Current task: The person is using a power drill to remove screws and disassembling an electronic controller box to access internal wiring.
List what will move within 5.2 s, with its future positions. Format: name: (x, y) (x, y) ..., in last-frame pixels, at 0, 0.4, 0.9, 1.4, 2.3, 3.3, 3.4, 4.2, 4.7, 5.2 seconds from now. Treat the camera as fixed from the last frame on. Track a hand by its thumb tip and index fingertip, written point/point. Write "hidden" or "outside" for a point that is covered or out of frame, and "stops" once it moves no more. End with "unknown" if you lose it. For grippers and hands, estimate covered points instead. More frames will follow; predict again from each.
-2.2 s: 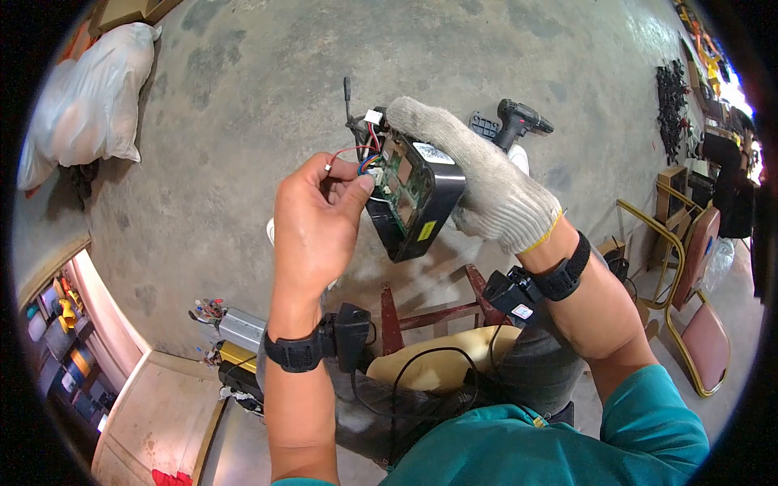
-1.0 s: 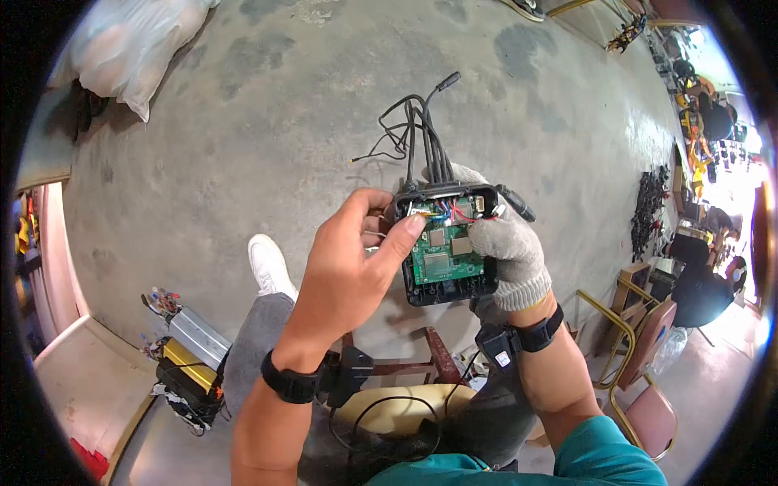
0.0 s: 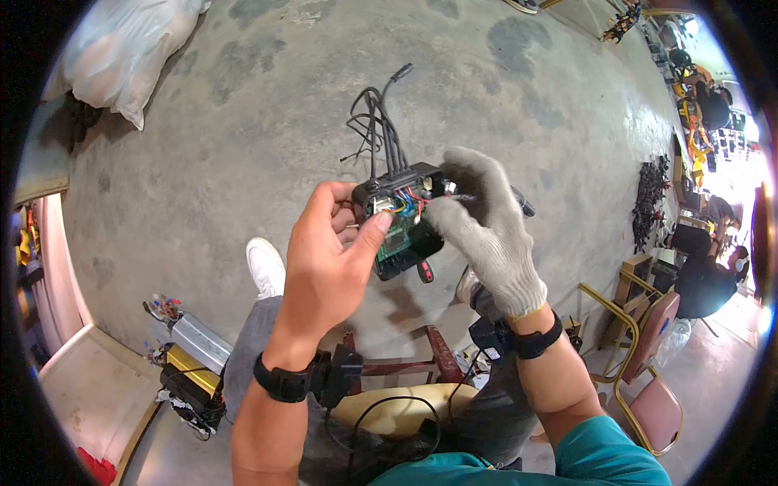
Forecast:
black controller box with green circuit board and cables: (401, 221) (386, 208) (403, 208) (405, 212) (406, 209) (403, 209) (400, 208) (398, 216) (392, 227) (382, 229)
left hand: (383, 216)/(365, 194) (379, 211)/(361, 194) (390, 221)/(375, 194) (395, 220)/(375, 191) (389, 218)/(375, 194) (378, 213)/(367, 193) (377, 212)/(365, 191) (368, 202)/(358, 189) (363, 199)/(370, 185) (356, 196)/(360, 181)
right hand: (435, 209)/(440, 169) (398, 223)/(404, 239) (411, 211)/(405, 233) (415, 209)/(404, 221) (417, 205)/(399, 219) (415, 214)/(399, 232) (411, 213)/(395, 230) (413, 216)/(405, 215) (419, 210)/(405, 230) (412, 217)/(397, 224)

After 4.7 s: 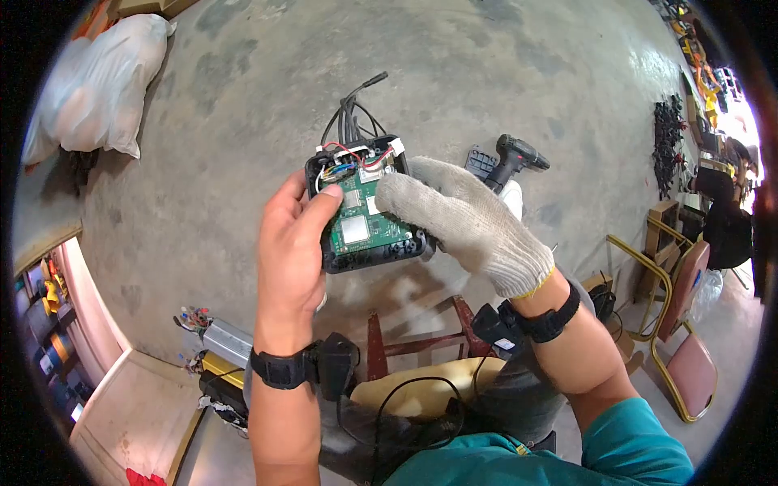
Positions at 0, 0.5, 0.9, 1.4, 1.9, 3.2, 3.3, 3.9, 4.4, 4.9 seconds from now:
black controller box with green circuit board and cables: (366, 205) (356, 210) (353, 211) (353, 212) (358, 210) (353, 211) stops
left hand: (328, 181)/(338, 165) (321, 179)/(327, 162) (315, 183)/(322, 165) (316, 186)/(322, 165) (310, 182)/(328, 157) (313, 183)/(323, 161) (312, 183)/(323, 161) (312, 186)/(321, 164) (307, 185)/(320, 156) (305, 188)/(315, 161)
right hand: (384, 183)/(386, 206) (376, 192)/(376, 200) (372, 200)/(375, 199) (370, 204)/(374, 195) (375, 196)/(383, 201) (371, 201)/(375, 197) (371, 200)/(373, 196) (374, 207)/(373, 195) (376, 195)/(376, 192) (377, 213)/(382, 204)

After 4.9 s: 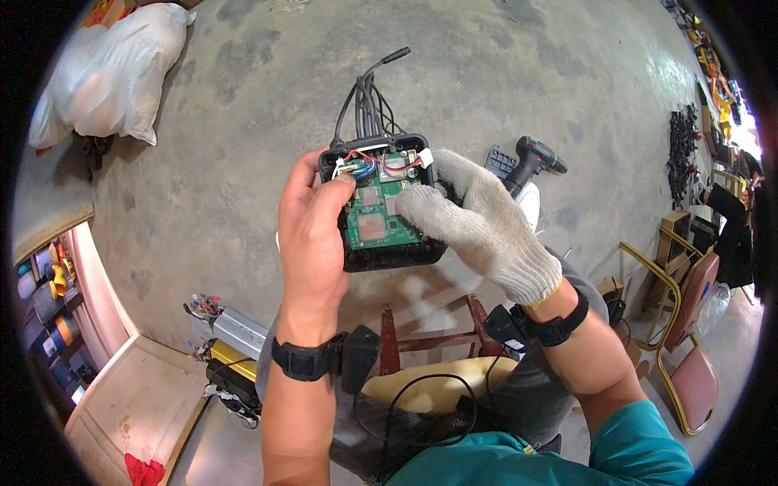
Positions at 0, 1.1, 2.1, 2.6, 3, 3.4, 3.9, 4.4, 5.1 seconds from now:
black controller box with green circuit board and cables: (383, 204) (386, 184) (381, 187) (386, 184) (380, 186) (384, 190) (383, 197) stops
left hand: (338, 178)/(348, 151) (362, 176)/(338, 128) (357, 184)/(334, 132) (355, 171)/(337, 123) (350, 176)/(335, 130) (351, 172)/(337, 128) (346, 173)/(333, 140) (347, 170)/(334, 143) (365, 171)/(331, 135)
right hand: (410, 206)/(412, 198) (411, 201)/(416, 160) (407, 201)/(407, 160) (410, 198)/(411, 159) (406, 199)/(407, 155) (410, 189)/(410, 166) (406, 191)/(407, 177) (407, 192)/(405, 175) (405, 192)/(400, 179)

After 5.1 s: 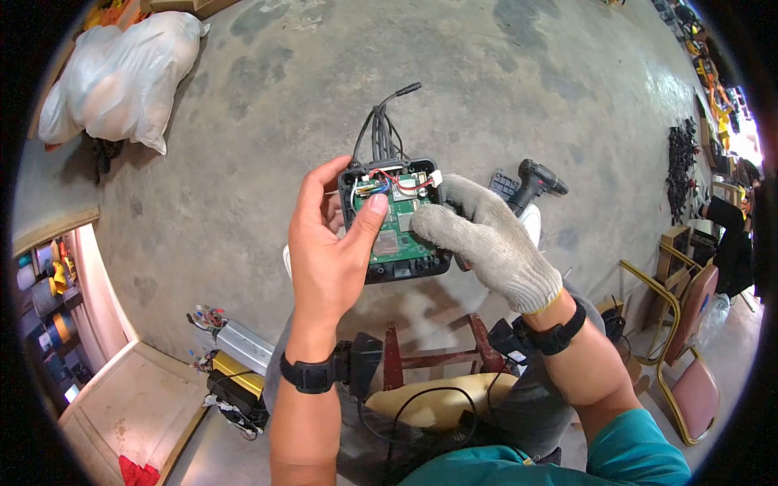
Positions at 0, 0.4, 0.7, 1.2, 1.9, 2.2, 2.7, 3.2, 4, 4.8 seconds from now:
left hand: (382, 195)/(350, 160) (379, 194)/(372, 176) (381, 200)/(379, 189) (372, 214)/(372, 203) (366, 211)/(364, 207) (368, 212)/(367, 209) (379, 214)/(382, 212) (380, 225)/(386, 214) (370, 221)/(368, 213) (368, 218)/(366, 208)
right hand: (419, 216)/(413, 204) (418, 217)/(420, 210) (423, 209)/(428, 201) (424, 209)/(430, 205) (422, 210)/(428, 209) (426, 209)/(430, 210) (425, 209)/(427, 211) (424, 211)/(426, 213) (423, 212)/(429, 215) (424, 212)/(432, 216)

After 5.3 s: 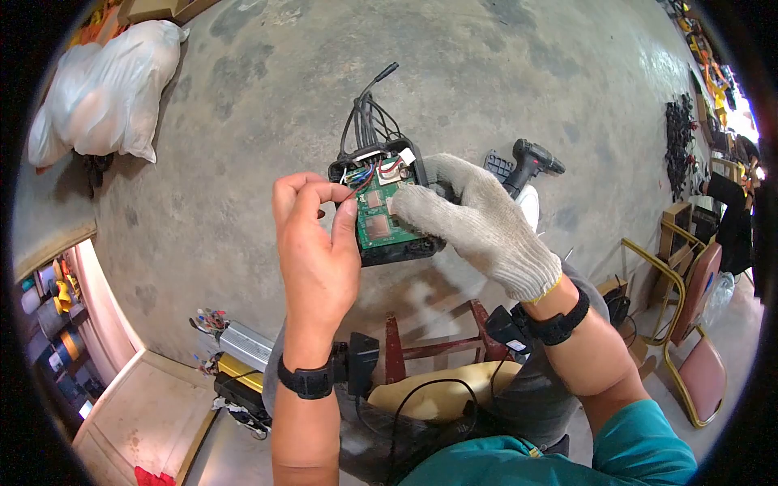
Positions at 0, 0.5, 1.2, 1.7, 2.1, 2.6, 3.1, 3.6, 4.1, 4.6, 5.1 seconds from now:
black controller box with green circuit board and cables: (384, 204) (384, 200) (375, 201) (373, 200) (371, 202) (375, 205) (383, 191) (375, 211) (370, 209) (364, 218) (373, 201)
left hand: (346, 205)/(340, 198) (347, 200)/(341, 195) (344, 200)/(336, 196) (342, 200)/(334, 194) (342, 201)/(333, 195) (346, 204)/(338, 197) (334, 185)/(313, 170) (339, 186)/(328, 176) (334, 186)/(313, 167) (371, 201)/(364, 194) (381, 211)/(380, 197)
right hand: (397, 201)/(409, 195) (401, 196)/(405, 190) (392, 202)/(396, 183) (390, 203)/(395, 180) (395, 205)/(398, 184) (396, 208)/(401, 182) (410, 186)/(412, 184) (398, 204)/(399, 198) (397, 211)/(390, 196) (394, 226)/(390, 202) (402, 211)/(397, 183)

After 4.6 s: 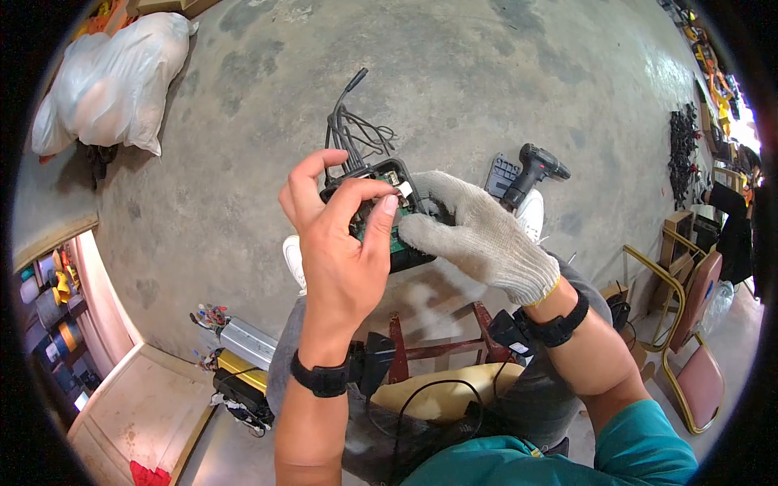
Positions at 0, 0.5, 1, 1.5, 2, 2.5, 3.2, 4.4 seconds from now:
black controller box with green circuit board and cables: (379, 216) (389, 200) (389, 205) (386, 205) (390, 201) (381, 209) (381, 208) (385, 203)
left hand: (388, 200)/(381, 192) (397, 210)/(398, 196) (381, 194)/(370, 193) (374, 202)/(367, 202) (377, 197)/(372, 197) (379, 199)/(368, 206) (382, 196)/(370, 203) (372, 192)/(362, 191)
right hand: (410, 225)/(405, 202) (418, 211)/(413, 183) (414, 214)/(410, 184) (411, 215)/(407, 181) (414, 211)/(412, 174) (411, 217)/(406, 179) (406, 215)/(405, 178) (413, 211)/(410, 173)

